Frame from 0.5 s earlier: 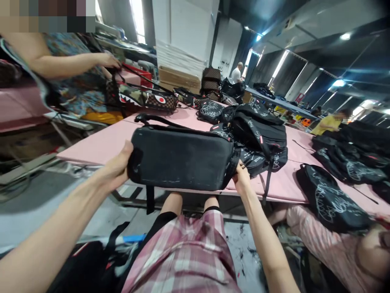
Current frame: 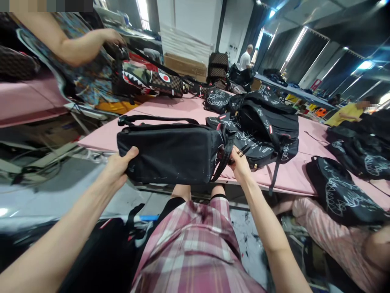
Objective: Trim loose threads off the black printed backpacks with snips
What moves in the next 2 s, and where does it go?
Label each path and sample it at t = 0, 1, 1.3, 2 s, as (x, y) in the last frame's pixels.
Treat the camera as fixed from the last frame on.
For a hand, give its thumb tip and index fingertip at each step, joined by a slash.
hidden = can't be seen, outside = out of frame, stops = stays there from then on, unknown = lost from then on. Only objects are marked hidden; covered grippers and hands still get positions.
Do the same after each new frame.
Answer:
black backpack with white print: (172, 153) (199, 171) (198, 170) (203, 168)
small black thread snips: (239, 153) (260, 233) (256, 214) (251, 210)
right hand: (231, 147)/(227, 144) (255, 227)/(259, 231) (256, 206)/(256, 203) (248, 203)/(249, 198)

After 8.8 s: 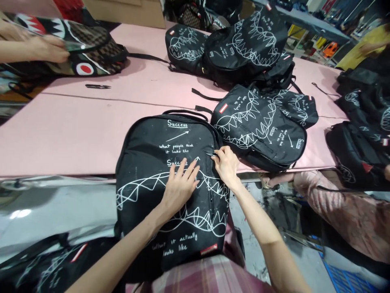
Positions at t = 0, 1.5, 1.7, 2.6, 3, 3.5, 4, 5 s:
black backpack with white print: (172, 191) (170, 189) (170, 189) (170, 189) (170, 188) (170, 190) (167, 189) (152, 205)
small black thread snips: (211, 155) (206, 153) (206, 153) (206, 151) (205, 153) (205, 154) (230, 159) (218, 169)
right hand: (213, 156)/(214, 153) (209, 155)/(209, 154) (210, 155)/(210, 153) (211, 154)/(210, 152) (209, 154)/(208, 155) (208, 154)/(207, 154) (233, 162)/(233, 160) (192, 218)/(188, 204)

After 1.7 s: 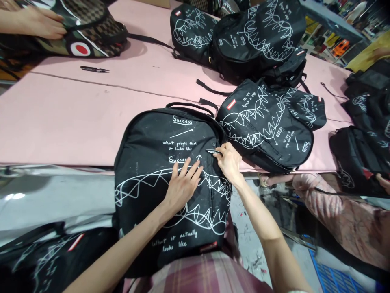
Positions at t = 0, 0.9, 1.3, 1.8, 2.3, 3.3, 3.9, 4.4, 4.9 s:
black backpack with white print: (173, 187) (172, 186) (172, 186) (172, 187) (170, 186) (154, 204) (165, 197) (167, 194) (169, 199)
small black thread snips: (213, 151) (212, 150) (211, 151) (211, 152) (235, 159) (227, 172) (227, 172) (227, 172) hidden
right hand: (215, 153)/(215, 151) (216, 152)/(215, 150) (213, 152)/(213, 152) (213, 152)/(212, 151) (237, 161)/(237, 158) (195, 219)/(192, 204) (202, 226)/(200, 208) (207, 222)/(202, 204) (208, 218)/(204, 199)

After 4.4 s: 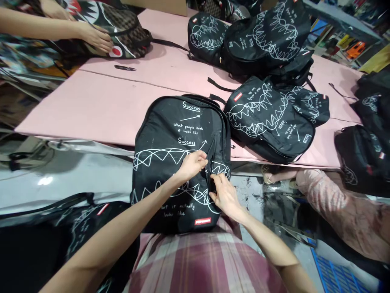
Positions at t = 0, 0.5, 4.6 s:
left hand: (207, 161)/(206, 160) (205, 162)/(209, 161) (214, 208)/(224, 201)
right hand: (213, 192)/(209, 177) (214, 192)/(211, 176) (212, 154)/(208, 160)

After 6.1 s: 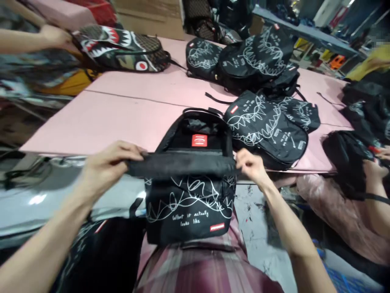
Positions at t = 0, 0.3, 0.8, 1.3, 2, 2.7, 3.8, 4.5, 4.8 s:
black backpack with white print: (191, 181) (186, 176) (186, 174) (186, 173) (186, 178) (187, 183) (177, 187) (185, 191) (187, 187)
left hand: (142, 158)/(141, 159) (131, 204)/(138, 213) (132, 203)/(140, 208) (172, 239)/(175, 233) (163, 221)/(161, 231) (143, 215)/(159, 223) (152, 152)/(155, 160) (197, 175)/(201, 179) (199, 170)/(199, 171)
right hand: (233, 166)/(232, 169) (226, 196)/(226, 206) (230, 201)/(226, 206) (217, 216)/(225, 207) (218, 215)/(228, 208) (219, 213)/(227, 207) (213, 219)/(219, 215) (228, 154)/(225, 151) (242, 161)/(242, 166)

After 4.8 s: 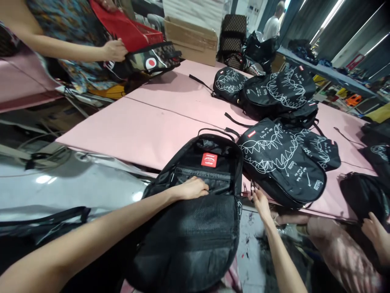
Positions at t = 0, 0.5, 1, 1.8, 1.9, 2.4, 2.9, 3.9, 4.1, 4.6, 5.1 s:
black backpack with white print: (192, 212) (196, 198) (200, 194) (199, 201) (197, 202) (194, 204) (192, 207) (197, 207) (193, 206) (180, 218) (187, 217)
small black thread snips: (253, 190) (240, 186) (241, 166) (236, 187) (241, 191) (250, 168) (248, 167) (245, 195) (247, 197) (237, 231) (253, 237)
left hand: (208, 194)/(207, 195) (221, 152)/(220, 153) (222, 154)/(221, 163) (203, 161)/(208, 156) (201, 166)/(206, 163) (193, 188)/(197, 184) (191, 190)/(199, 182) (168, 179)/(167, 170) (182, 170)/(183, 164) (224, 214)/(227, 219) (177, 132)/(171, 138)
right hand: (252, 191)/(251, 196) (230, 189)/(234, 186) (246, 161)/(237, 156) (239, 177)/(233, 179) (241, 182)/(236, 185) (253, 171)/(254, 169) (248, 170)/(249, 169) (243, 194)/(240, 190) (241, 194)/(241, 197) (229, 224)/(226, 231) (240, 227)/(239, 236)

